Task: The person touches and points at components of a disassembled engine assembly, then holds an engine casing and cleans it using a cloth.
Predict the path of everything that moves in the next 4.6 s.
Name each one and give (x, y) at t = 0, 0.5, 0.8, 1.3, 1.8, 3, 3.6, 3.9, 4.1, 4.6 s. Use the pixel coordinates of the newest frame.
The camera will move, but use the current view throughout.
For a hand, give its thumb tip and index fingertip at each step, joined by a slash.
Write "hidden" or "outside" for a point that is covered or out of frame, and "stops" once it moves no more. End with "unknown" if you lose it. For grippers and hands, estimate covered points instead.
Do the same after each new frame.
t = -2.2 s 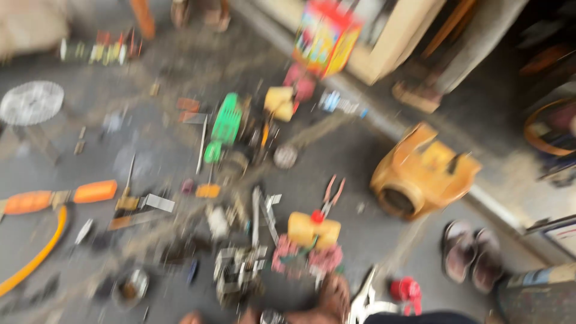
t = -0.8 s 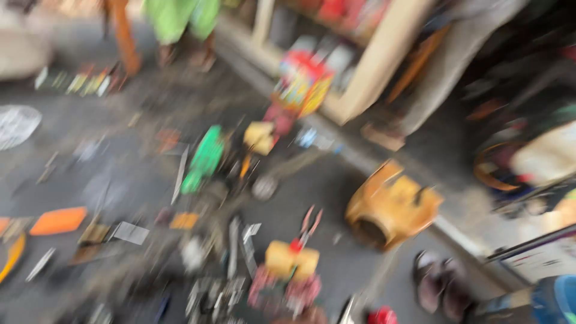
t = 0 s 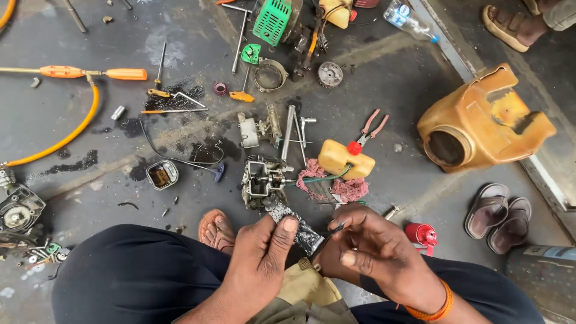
black sealant tube with white lettering: (295, 229) (312, 276) (331, 286) (331, 286) (230, 239) (193, 166) (203, 158) (201, 163) (206, 158) (211, 203)
left hand: (292, 222)/(285, 243) (301, 271)/(312, 248) (312, 267)/(325, 269) (313, 269)/(322, 268) (234, 227)/(230, 192) (191, 165)/(184, 143) (203, 163)/(190, 137) (197, 171)/(189, 144) (198, 164)/(194, 139) (194, 178)/(199, 186)
right hand: (343, 257)/(334, 230) (371, 277)/(358, 254) (364, 290)/(346, 263) (352, 292)/(334, 258) (361, 242)/(347, 215) (263, 166)/(253, 158) (267, 172)/(251, 163) (273, 176)/(253, 172) (268, 165)/(252, 157) (269, 166)/(254, 160)

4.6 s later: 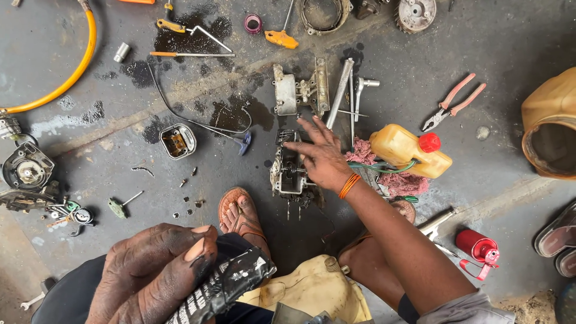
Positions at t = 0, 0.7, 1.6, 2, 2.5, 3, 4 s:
black sealant tube with white lettering: (219, 290) (215, 287) (213, 288) (213, 292) (227, 291) (223, 290) (197, 280)
left hand: (196, 257)/(206, 245) (190, 253)/(207, 240) (183, 257)/(205, 243) (206, 294)/(202, 242) (201, 255)/(215, 246) (195, 256)/(210, 242) (204, 280)/(199, 232)
right hand: (304, 159)/(286, 148) (296, 172)/(294, 148) (300, 183)/(302, 154) (301, 183)/(306, 161) (325, 166)/(318, 132) (310, 174)/(280, 150) (329, 164)/(316, 120)

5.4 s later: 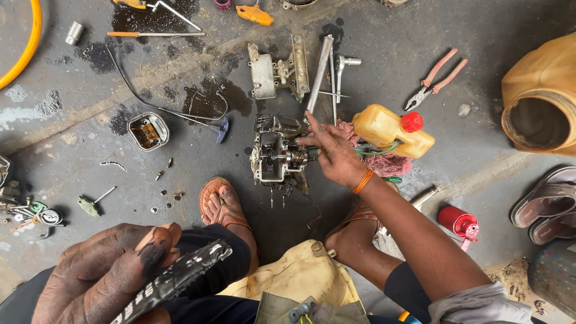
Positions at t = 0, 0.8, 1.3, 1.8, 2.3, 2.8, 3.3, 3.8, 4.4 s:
black sealant tube with white lettering: (167, 284) (156, 277) (137, 315) outside outside outside outside outside (220, 321)
left hand: (159, 289)/(171, 235) (133, 253)/(147, 224) (132, 317)/(129, 269) outside/(98, 303) outside/(97, 315) outside/(94, 323) outside outside/(169, 272) outside
right hand: (321, 150)/(308, 111) (332, 157)/(320, 120) (320, 199)/(312, 185) (298, 200)/(294, 185) (298, 201)/(294, 180) (314, 193)/(309, 173) (306, 192)/(297, 165) (315, 182)/(315, 156) outside/(284, 304)

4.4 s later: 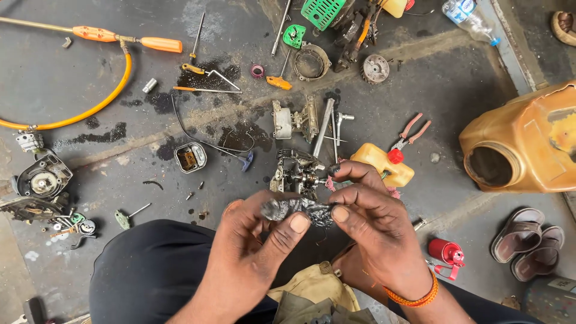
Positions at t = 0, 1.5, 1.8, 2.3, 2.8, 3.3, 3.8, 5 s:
black sealant tube with white lettering: (295, 211) (300, 223) (301, 224) (302, 228) (287, 207) (133, 166) (190, 214) (176, 223)
left hand: (300, 222)/(300, 225) (290, 209)/(293, 227) (291, 207)/(294, 227) (298, 207)/(301, 232) (278, 190)/(281, 210) (141, 167)/(138, 176) (172, 193)/(162, 201) (320, 236)/(318, 216)
right hand: (338, 216)/(330, 208) (322, 236)/(310, 220) (319, 241)/(310, 222) (329, 248)/(317, 239) (351, 264)/(347, 262) (321, 217)/(319, 188) (309, 203)/(304, 171) (308, 210)/(305, 181)

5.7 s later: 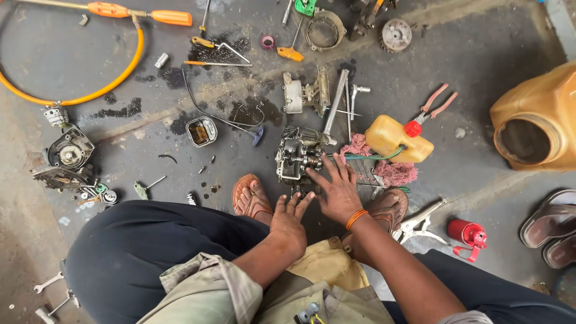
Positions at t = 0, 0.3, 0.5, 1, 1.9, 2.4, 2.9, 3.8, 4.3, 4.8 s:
left hand: (299, 240)/(296, 227) (292, 248)/(301, 227) (291, 252)/(306, 228) (295, 253)/(309, 224) (294, 249)/(311, 220) (293, 252)/(308, 225) (293, 250)/(310, 225) (295, 250)/(312, 221) (294, 248)/(308, 228) (294, 249)/(311, 223)
right hand: (319, 197)/(308, 170) (318, 193)/(308, 169) (301, 190)/(294, 167) (284, 190)/(284, 163) (283, 201)/(279, 174) (284, 199)/(277, 173) (300, 195)/(286, 172) (312, 202)/(286, 180) (309, 186)/(305, 173) (306, 198)/(301, 170)

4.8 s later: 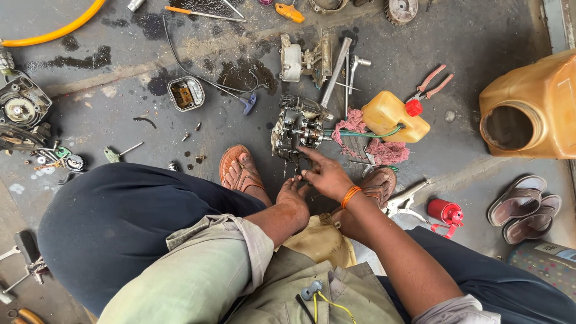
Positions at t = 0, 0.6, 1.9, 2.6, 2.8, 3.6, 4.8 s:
right hand: (305, 174)/(301, 145) (321, 169)/(300, 141) (309, 179)/(305, 147) (303, 174)/(299, 143) (309, 172)/(302, 144) (300, 178)/(300, 148) (297, 181)/(291, 144)

